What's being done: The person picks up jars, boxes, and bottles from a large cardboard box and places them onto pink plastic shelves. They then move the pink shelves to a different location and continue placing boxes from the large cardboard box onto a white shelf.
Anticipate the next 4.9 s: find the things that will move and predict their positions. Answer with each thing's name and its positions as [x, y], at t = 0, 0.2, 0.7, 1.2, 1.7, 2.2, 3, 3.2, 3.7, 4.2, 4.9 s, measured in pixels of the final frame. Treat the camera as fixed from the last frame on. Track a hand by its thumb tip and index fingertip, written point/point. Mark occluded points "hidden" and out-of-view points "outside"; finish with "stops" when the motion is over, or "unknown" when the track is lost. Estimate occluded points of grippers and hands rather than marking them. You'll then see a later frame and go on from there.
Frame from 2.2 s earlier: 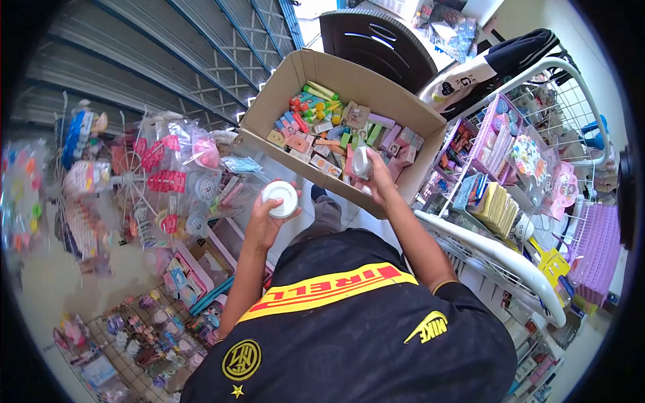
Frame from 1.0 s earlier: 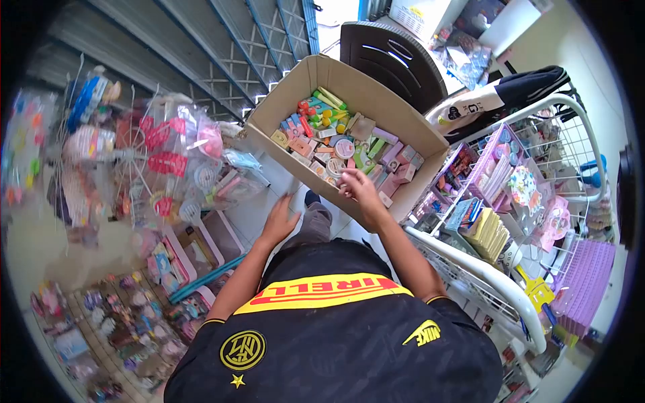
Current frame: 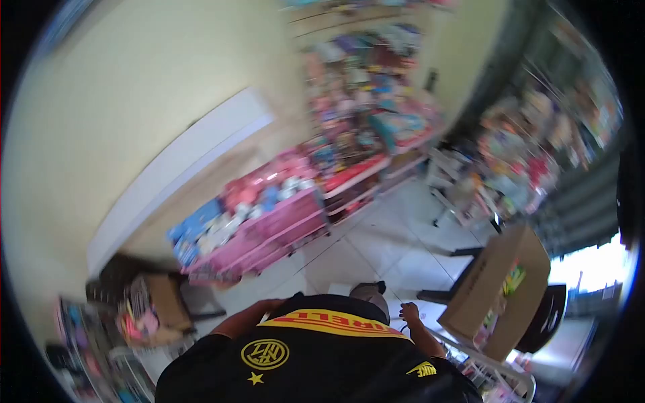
small white cream jar: hidden [228, 223] [228, 223] [228, 223] [200, 286] [195, 285] [334, 252] [396, 248] [488, 249] [502, 306] [502, 297]
small pale cream jar: hidden hidden hidden hidden hidden hidden [494, 221] [512, 264] [510, 289] stops
left hand: [296, 290]/[298, 297] [268, 316]/[272, 318] [214, 264]/[210, 254] [218, 248]/[220, 226] [204, 298]/[188, 275] [193, 295]/[184, 276] [326, 240]/[347, 243] [399, 234]/[410, 240] [511, 240]/[506, 251] [509, 310]/[510, 305] [452, 293]/[460, 288]
right hand: [399, 303]/[400, 305] [351, 294]/[357, 293] [278, 285]/[282, 279] [237, 264]/[240, 256] [229, 231]/[208, 210] [229, 227]/[211, 213] [512, 238]/[508, 219] [526, 269]/[523, 261] [513, 293]/[509, 291] [513, 306]/[508, 305] [507, 286]/[508, 288]

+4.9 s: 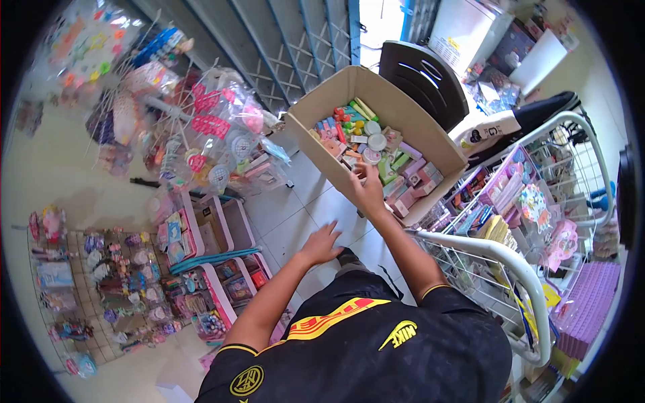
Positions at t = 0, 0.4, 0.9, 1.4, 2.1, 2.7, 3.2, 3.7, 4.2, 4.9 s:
blue cartoon product box: outside outside outside outside outside [242, 367] [292, 260] [338, 174] [337, 140] [352, 120]
blue cartoon product box: outside outside outside outside outside [287, 307] [371, 185] [378, 166] [343, 116] [343, 116]
left hand: [341, 249]/[340, 232] [304, 338]/[297, 334] outside outside outside [236, 377]/[239, 359] [279, 261]/[288, 250] [338, 171]/[336, 156] [335, 133]/[338, 137] [327, 171]/[331, 148]
right hand: [351, 175]/[356, 167] [323, 286]/[320, 277] [311, 385]/[306, 381] outside outside [275, 314]/[274, 316] [380, 185]/[368, 186] [385, 159]/[378, 158] [359, 128]/[351, 131] [382, 141]/[372, 144]

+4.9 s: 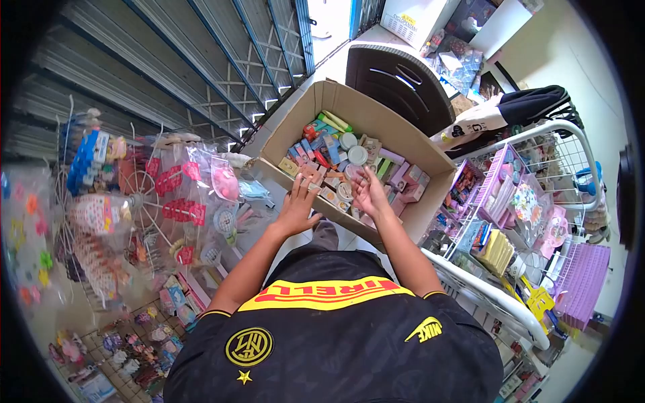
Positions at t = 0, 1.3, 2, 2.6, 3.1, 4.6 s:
white jar with blue label: outside outside outside outside outside [327, 235]
white jar with yellow label: outside outside outside outside outside [371, 152]
left hand: [319, 215]/[318, 190] [373, 374]/[376, 368] outside outside outside [330, 242]/[327, 202]
right hand: [368, 167]/[358, 171] [342, 302]/[343, 297] outside outside outside [388, 163]/[374, 161]

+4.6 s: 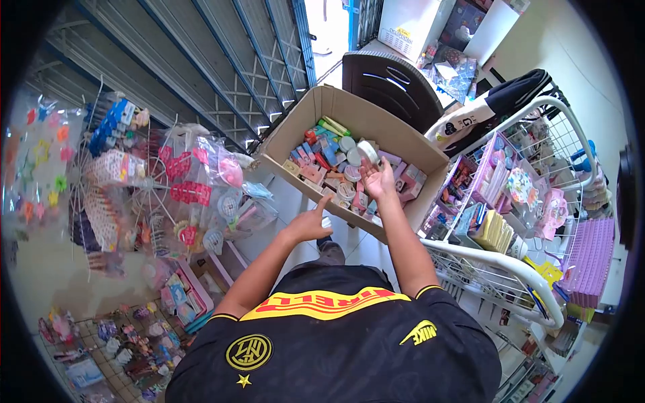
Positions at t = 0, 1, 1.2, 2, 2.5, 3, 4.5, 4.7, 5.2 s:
white jar with blue label: [326, 223] [366, 161] [356, 152] stops
white jar with yellow label: [368, 151] [355, 134] stops
blue cartoon product box: outside outside outside outside outside outside outside [308, 377] [310, 291]
blue cartoon product box: outside outside outside outside outside outside [311, 389] [326, 347] [373, 235]
left hand: [329, 230]/[326, 193] [323, 218]/[327, 190] [324, 217]/[328, 189] [329, 342]/[338, 341] [369, 382]/[372, 374] outside outside outside/[304, 397] [299, 316]/[305, 304]
right hand: [382, 157]/[369, 157] [372, 155]/[363, 157] [376, 155]/[366, 158] [357, 245]/[352, 233] [352, 260]/[347, 244] [363, 402]/[353, 401] outside [335, 377]/[320, 360] [388, 249]/[379, 239]

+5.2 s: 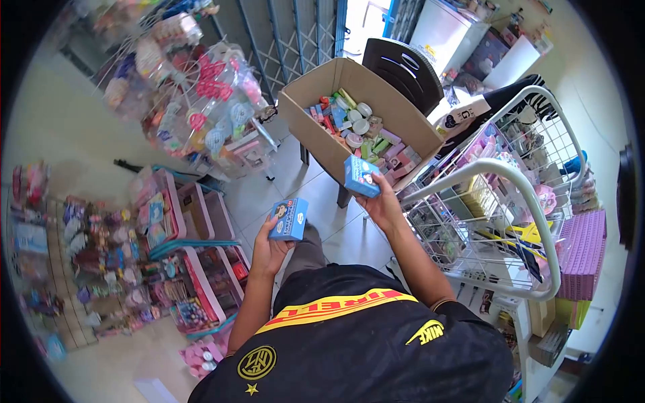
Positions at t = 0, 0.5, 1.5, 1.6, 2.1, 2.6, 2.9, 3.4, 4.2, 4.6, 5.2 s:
blue cartoon product box: [288, 219] [292, 144] [326, 121] stops
blue cartoon product box: [362, 176] [351, 131] [316, 110] stops
left hand: [272, 218]/[281, 209] [279, 116]/[289, 118] [307, 146]/[318, 117] [308, 147]/[318, 117] [301, 206]/[293, 195] [300, 299]/[289, 300] [315, 333]/[311, 332] [318, 393]/[318, 389] outside outside outside
right hand: [374, 174]/[368, 168] [356, 119]/[365, 122] [345, 116]/[342, 121] [349, 123]/[347, 126] [341, 214]/[340, 208] [376, 258]/[376, 254] [360, 254]/[361, 250] [314, 326]/[312, 320] outside outside outside

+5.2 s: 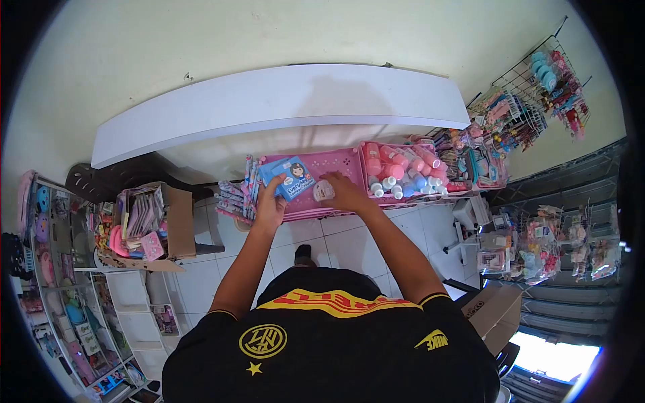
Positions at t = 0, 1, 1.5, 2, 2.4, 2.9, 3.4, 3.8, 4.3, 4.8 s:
white jar with peach label: [324, 190] [472, 308] [494, 340] [489, 333] hidden hidden hidden [497, 328] hidden hidden
blue cartoon product box: [274, 173] [497, 266] [518, 297] [525, 306] [519, 313] [520, 314] [517, 327] [517, 328] hidden hidden
blue cartoon product box: [293, 178] [483, 274] [507, 299] [515, 308] [503, 331] [512, 318] [512, 318] [512, 318] hidden hidden
left hand: [281, 176]/[282, 169] [494, 268]/[489, 270] [518, 295]/[509, 300] [525, 305]/[518, 307] [521, 311]/[513, 314] [522, 310]/[514, 311] [497, 309]/[506, 315] [494, 310]/[506, 314] [427, 269]/[409, 267] [363, 258]/[345, 265]
right hand: [324, 200]/[323, 177] [481, 311]/[478, 306] [500, 346]/[498, 344] [493, 340]/[489, 341] [508, 331]/[500, 335] [519, 319]/[513, 320] [508, 333]/[504, 329] [495, 326]/[496, 328] [402, 327]/[398, 328] [423, 311]/[420, 311]

